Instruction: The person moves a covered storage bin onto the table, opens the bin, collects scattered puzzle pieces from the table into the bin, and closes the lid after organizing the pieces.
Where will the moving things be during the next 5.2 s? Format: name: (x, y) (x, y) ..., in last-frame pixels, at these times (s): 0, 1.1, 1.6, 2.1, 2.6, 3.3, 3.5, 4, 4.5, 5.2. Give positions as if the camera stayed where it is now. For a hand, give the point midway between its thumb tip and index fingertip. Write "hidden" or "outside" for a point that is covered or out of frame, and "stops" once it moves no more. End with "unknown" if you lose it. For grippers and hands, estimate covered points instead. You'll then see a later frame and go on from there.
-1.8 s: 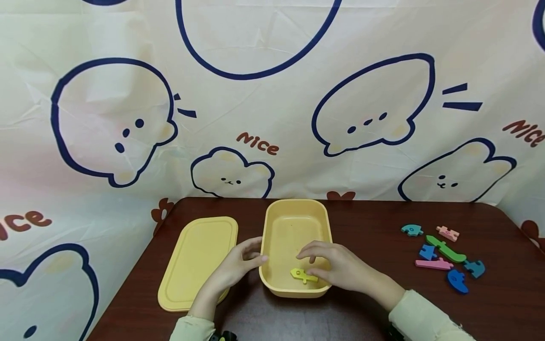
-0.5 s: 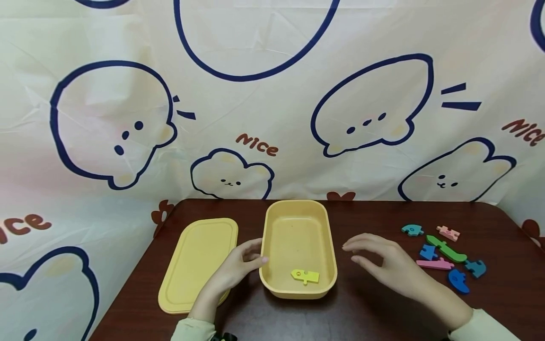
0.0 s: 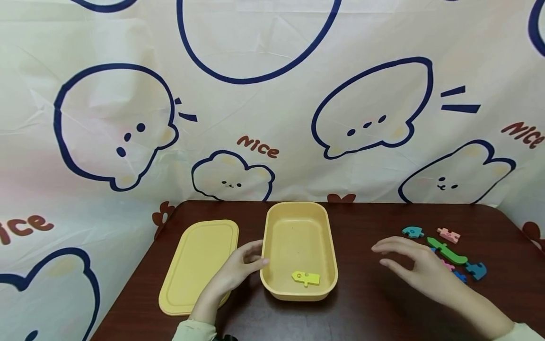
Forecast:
long pink puzzle piece: (448, 266) (448, 266) (448, 266) (448, 266) (434, 266) (433, 266) (434, 266) (436, 265) (434, 263) (424, 260)
right hand: (371, 256) (419, 261) (430, 262) (436, 263) (433, 265) (431, 265) (432, 265) (435, 265) (435, 263) (425, 258)

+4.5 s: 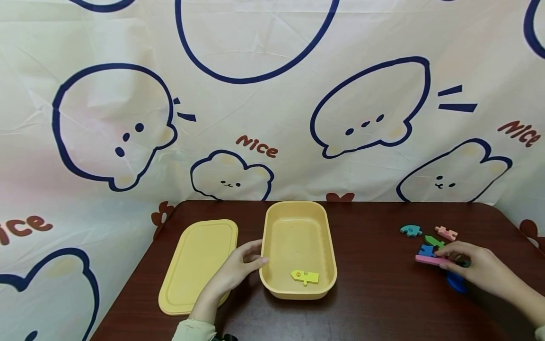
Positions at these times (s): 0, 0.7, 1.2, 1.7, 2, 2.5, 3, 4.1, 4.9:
long pink puzzle piece: (432, 260) (421, 257) (395, 252) (367, 247) (353, 245) (330, 244) (315, 247) (298, 254) (297, 256)
right hand: (432, 261) (423, 256) (398, 252) (369, 246) (355, 243) (331, 244) (315, 246) (296, 252) (296, 254)

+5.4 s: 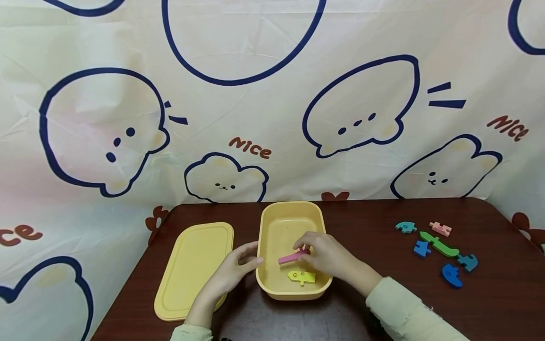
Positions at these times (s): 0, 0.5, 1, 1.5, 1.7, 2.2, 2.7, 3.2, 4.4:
right hand: (292, 254) (292, 253) (293, 250) (296, 248) (298, 248) (304, 248) (319, 249) (338, 246) (376, 254)

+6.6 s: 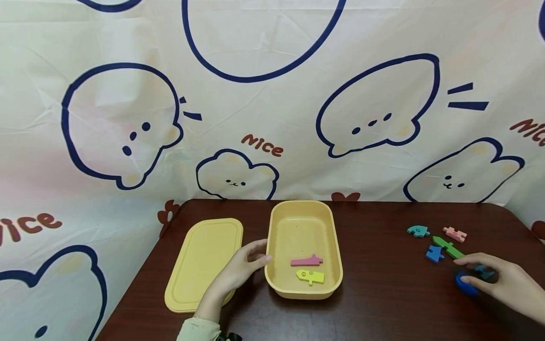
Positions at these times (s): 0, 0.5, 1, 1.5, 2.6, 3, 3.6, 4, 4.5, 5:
rounded dark blue puzzle piece: (466, 284) (466, 284) (464, 282) (465, 282) (459, 275) (447, 273) (429, 273) (419, 273) (406, 270) (395, 267)
right hand: (453, 271) (451, 275) (453, 280) (453, 282) (448, 273) (436, 274) (417, 273) (408, 272) (396, 271) (383, 269)

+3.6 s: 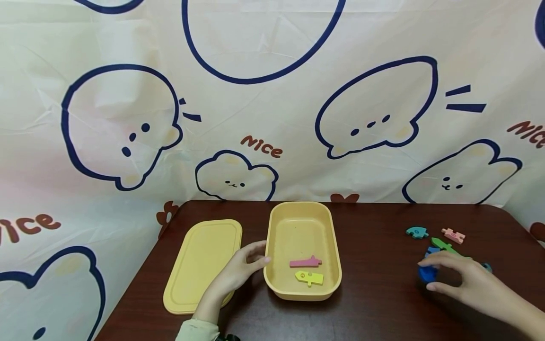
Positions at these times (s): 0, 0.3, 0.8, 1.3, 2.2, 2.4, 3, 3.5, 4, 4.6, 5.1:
rounded dark blue puzzle piece: (427, 274) (418, 274) (405, 270) (393, 268) (371, 264) (366, 263) (347, 259) (332, 254) (323, 242) (317, 238) (313, 237)
right hand: (415, 274) (407, 273) (395, 272) (382, 270) (361, 266) (356, 264) (337, 261) (322, 257) (316, 247) (309, 241) (305, 241)

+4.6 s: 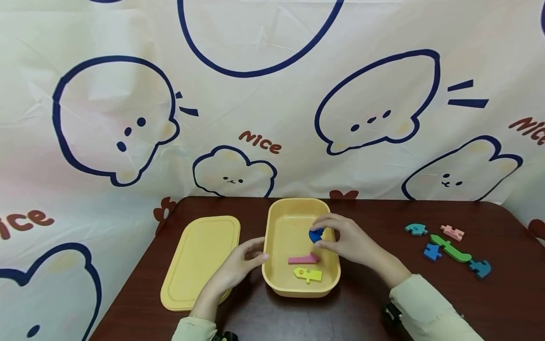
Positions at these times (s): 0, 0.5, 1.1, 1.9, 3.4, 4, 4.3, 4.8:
rounded dark blue puzzle piece: (316, 235) (312, 234) (308, 236) stops
right hand: (307, 239) (303, 239) (298, 241) (297, 245) (309, 238) (326, 233) (334, 235) (346, 235)

